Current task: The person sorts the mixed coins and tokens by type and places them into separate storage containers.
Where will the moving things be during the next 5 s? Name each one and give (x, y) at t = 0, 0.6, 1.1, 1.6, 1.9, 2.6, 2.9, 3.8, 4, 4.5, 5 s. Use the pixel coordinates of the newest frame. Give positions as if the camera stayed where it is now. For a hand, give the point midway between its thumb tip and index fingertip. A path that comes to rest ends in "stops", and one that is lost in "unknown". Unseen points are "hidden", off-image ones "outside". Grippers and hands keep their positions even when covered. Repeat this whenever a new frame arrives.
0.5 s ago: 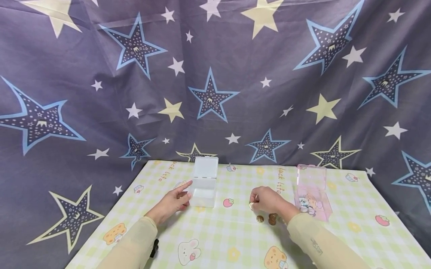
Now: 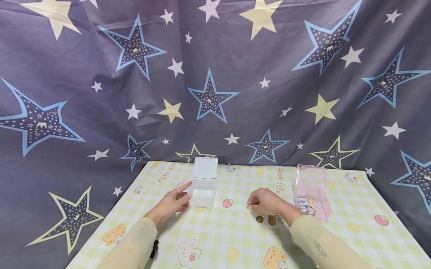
gold coin: (251, 208) (250, 209) (241, 204) (233, 201) (229, 199) (225, 199) (222, 200) (219, 200) (219, 200) (217, 200) (215, 200)
right hand: (245, 207) (243, 208) (236, 202) (229, 198) (225, 196) (221, 196) (218, 195) (216, 195) (215, 196) (213, 197) (211, 197)

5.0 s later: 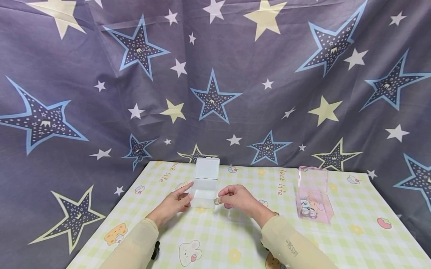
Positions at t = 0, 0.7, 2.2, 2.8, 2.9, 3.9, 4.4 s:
right hand: (213, 197) (211, 196) (211, 190) (211, 190) (212, 190) (261, 204) (259, 214)

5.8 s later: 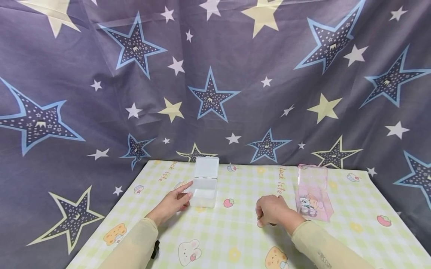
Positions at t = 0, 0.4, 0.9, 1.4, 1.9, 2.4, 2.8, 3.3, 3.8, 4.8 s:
gold coin: (259, 219) (259, 218) (259, 219) (259, 218) (259, 219) (257, 221) (256, 222) (256, 222) (257, 221) (229, 190)
right hand: (255, 220) (255, 220) (255, 219) (255, 219) (254, 220) (252, 219) (251, 222) (251, 221) (252, 220) (223, 188)

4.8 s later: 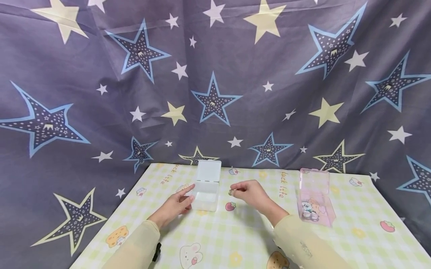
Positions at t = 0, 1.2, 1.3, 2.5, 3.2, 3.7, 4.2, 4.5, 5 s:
gold coin: (231, 193) (214, 194) (210, 199) stops
right hand: (225, 191) (208, 191) (208, 191) (260, 213) (267, 225) (266, 225) (268, 227) stops

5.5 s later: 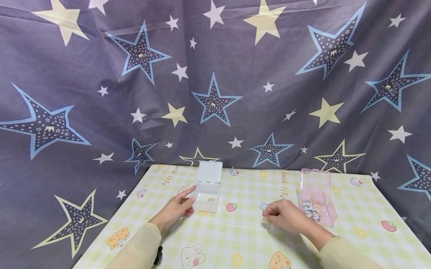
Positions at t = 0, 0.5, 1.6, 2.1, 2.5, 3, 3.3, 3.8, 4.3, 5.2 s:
gold coin: (265, 219) (240, 199) (217, 197) hidden hidden hidden hidden hidden hidden hidden
right hand: (259, 217) (235, 197) (212, 195) (211, 195) (211, 195) (217, 198) (232, 200) (259, 202) (267, 213) (270, 215)

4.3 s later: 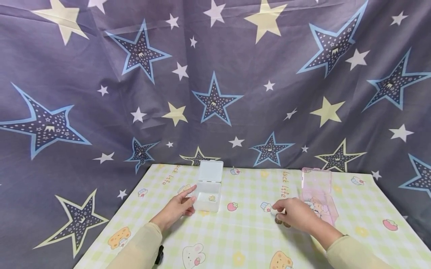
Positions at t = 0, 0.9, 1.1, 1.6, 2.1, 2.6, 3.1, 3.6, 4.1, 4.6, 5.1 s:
gold coin: (279, 215) (278, 215) (278, 215) (279, 216) (276, 212) (273, 214) (261, 211) (251, 206) (245, 197) (230, 196) (221, 195)
right hand: (268, 212) (271, 214) (272, 216) (273, 217) (276, 215) (269, 213) (254, 209) (246, 203) (241, 194) (227, 194) (216, 193)

